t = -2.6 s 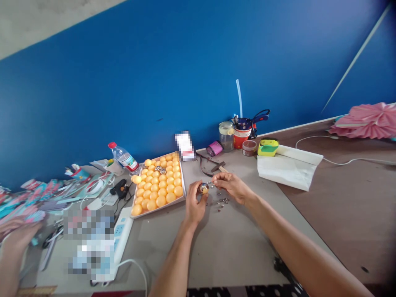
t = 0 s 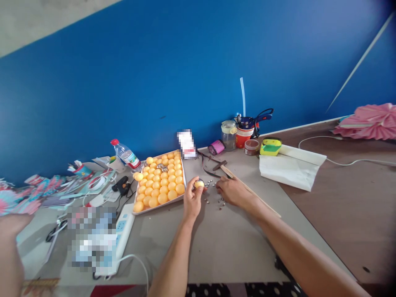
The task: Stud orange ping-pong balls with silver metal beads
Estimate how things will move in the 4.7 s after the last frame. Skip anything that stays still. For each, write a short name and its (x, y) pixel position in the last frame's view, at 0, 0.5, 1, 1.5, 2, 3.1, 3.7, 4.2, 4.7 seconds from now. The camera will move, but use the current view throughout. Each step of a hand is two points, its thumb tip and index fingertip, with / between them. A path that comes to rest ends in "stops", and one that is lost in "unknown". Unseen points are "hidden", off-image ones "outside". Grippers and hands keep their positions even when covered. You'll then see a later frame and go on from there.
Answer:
left hand: (202, 185)/(199, 178) (203, 186)/(198, 178) (203, 186)/(198, 179) (206, 186)/(200, 179) (205, 187)/(201, 179) (209, 190)/(205, 180) (211, 191)/(207, 182) (204, 186)/(200, 179) (206, 187)/(201, 179)
right hand: (220, 189)/(220, 191) (222, 191)/(220, 194) (222, 191)/(220, 193) (211, 184)/(212, 185) (210, 187)/(210, 187) (209, 188)/(213, 189) (210, 189)/(214, 188) (216, 196)/(214, 196) (221, 206)/(220, 206)

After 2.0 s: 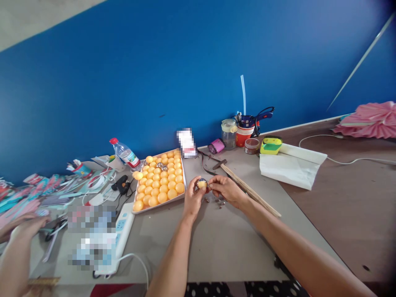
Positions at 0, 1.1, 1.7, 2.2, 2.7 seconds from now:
right hand: (210, 186)/(210, 186) (209, 187)/(213, 188) (210, 188)/(214, 187) (216, 194)/(214, 195) (221, 204)/(220, 204)

